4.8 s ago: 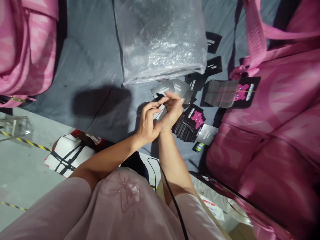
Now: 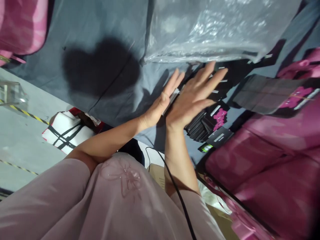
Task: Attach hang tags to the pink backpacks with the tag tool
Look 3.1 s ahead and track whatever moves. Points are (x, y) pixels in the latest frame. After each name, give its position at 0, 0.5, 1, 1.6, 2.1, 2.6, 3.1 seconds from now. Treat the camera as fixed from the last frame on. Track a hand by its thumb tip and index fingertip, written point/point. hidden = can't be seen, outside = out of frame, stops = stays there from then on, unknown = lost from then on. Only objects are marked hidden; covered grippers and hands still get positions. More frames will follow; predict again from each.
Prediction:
stack of black hang tags: (172, 100) (173, 97) (173, 100) (218, 111) (248, 88) hidden hidden
left hand: (166, 84)/(186, 62) (163, 85)/(190, 66) (169, 103)/(179, 66) (205, 114)/(209, 81) (264, 71)/(261, 62) unknown

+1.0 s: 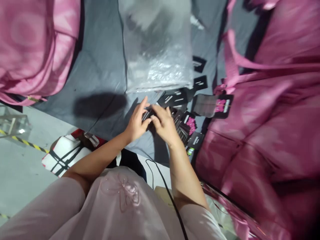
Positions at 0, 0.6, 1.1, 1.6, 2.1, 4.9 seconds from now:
stack of black hang tags: (149, 117) (167, 120) (172, 107) (188, 123) (166, 121) (144, 109)
left hand: (148, 119)/(147, 97) (162, 122)/(160, 105) (171, 101)/(171, 97) unknown
right hand: (154, 115)/(152, 105) (172, 130)/(173, 125) (177, 108)/(174, 105) (192, 143)/(165, 128) (174, 134)/(160, 131) (160, 93)/(166, 86)

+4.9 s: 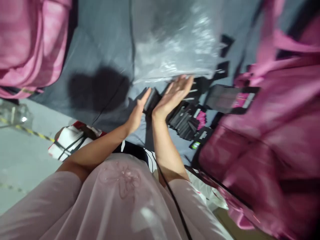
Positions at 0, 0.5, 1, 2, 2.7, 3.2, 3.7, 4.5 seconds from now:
translucent plastic zip bag: (175, 39) (175, 39) (175, 39) (175, 39) (175, 39) outside outside (179, 4)
stack of black hang tags: (152, 102) (177, 110) (175, 103) (178, 98) (168, 91) hidden hidden hidden
loose stack of black tags with pink bear: (189, 120) (192, 118) (183, 105) (173, 116) (168, 110) (168, 74) hidden hidden
green lighter: (195, 145) (200, 130) hidden hidden hidden (151, 106) (130, 80) (130, 80)
small bunch of black tags: (198, 87) (198, 87) (198, 87) (198, 87) (198, 87) (198, 87) (201, 80) (190, 86)
left hand: (140, 96)/(154, 88) (175, 113)/(173, 97) (175, 103)/(172, 89) (176, 95)/(180, 90) (167, 93)/(166, 74) (176, 60)/(171, 44) (162, 70)/(165, 48) (181, 90)/(184, 69)
right hand: (172, 83)/(179, 73) (197, 131)/(202, 127) (187, 111)/(178, 105) (182, 110)/(176, 102) (177, 101)/(168, 97) (200, 32)/(174, 48) (245, 57)/(229, 52) (206, 58)/(212, 37)

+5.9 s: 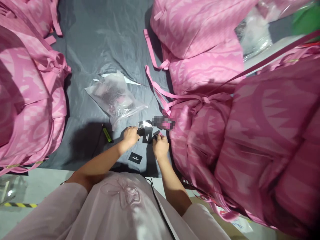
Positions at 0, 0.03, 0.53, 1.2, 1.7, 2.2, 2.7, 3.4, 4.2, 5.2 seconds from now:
banded bundle of black and pink hang tags: (164, 123) (164, 123) (164, 123) (164, 123) (164, 123) (164, 123) (164, 123) (161, 120) (150, 138) (138, 138)
small bunch of black tags: (147, 133) (146, 134) (150, 133) (144, 136) (132, 125) (129, 119) (126, 113) stops
left hand: (139, 136)/(137, 132) (139, 137)/(137, 133) (148, 135)/(146, 125) (144, 137)/(141, 131) (125, 123)/(120, 111) (114, 117)/(116, 115) (113, 119)/(113, 118) (131, 133)/(129, 125) (145, 145)/(148, 130) (132, 146)/(132, 135)
right hand: (155, 139)/(158, 134) (155, 140)/(157, 135) (151, 136)/(153, 137) (145, 137)/(146, 136) (132, 120)/(134, 121) (113, 103)/(114, 106) (135, 162)/(140, 160) (159, 126)/(168, 112) (149, 144)/(149, 143) (144, 147)/(146, 137)

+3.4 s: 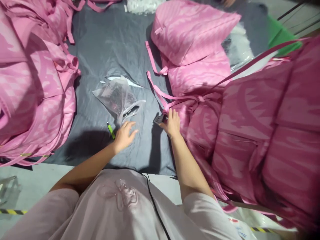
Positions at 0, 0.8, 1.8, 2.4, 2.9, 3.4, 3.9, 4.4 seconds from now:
banded bundle of black and pink hang tags: (162, 119) (150, 137) (140, 136) (142, 135) (145, 145) (152, 153) (141, 145) (142, 142)
left hand: (135, 130)/(134, 122) (147, 143)/(150, 129) (134, 144)/(135, 133) (138, 143)/(137, 134) (141, 151)/(140, 143) (155, 157)/(152, 141) (140, 149)/(141, 141) (138, 146)/(137, 143)
right hand: (160, 124)/(168, 112) (151, 141)/(151, 141) (146, 145)/(148, 136) (157, 142)/(157, 142) (151, 152)/(153, 140) (149, 166)/(153, 153) (140, 151)/(143, 143) (145, 146)/(148, 143)

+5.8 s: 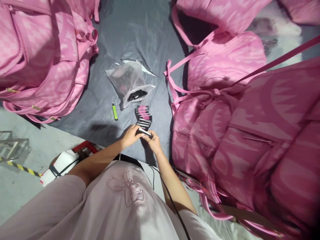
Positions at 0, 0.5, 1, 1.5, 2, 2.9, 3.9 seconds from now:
banded bundle of black and pink hang tags: (145, 133) (142, 129) (140, 133) (139, 133) (148, 132) (147, 132) (151, 123)
left hand: (141, 134)/(141, 131) (138, 131)/(139, 127) (134, 120)/(136, 128) (134, 117)/(141, 129) (146, 132)/(145, 127) (147, 132)/(147, 128) (148, 118)/(153, 114)
right hand: (143, 135)/(145, 135) (143, 133)/(142, 130) (135, 137)/(138, 135) (140, 136)/(138, 133) (145, 134)/(146, 124) (152, 134)/(146, 133) (151, 126)/(158, 123)

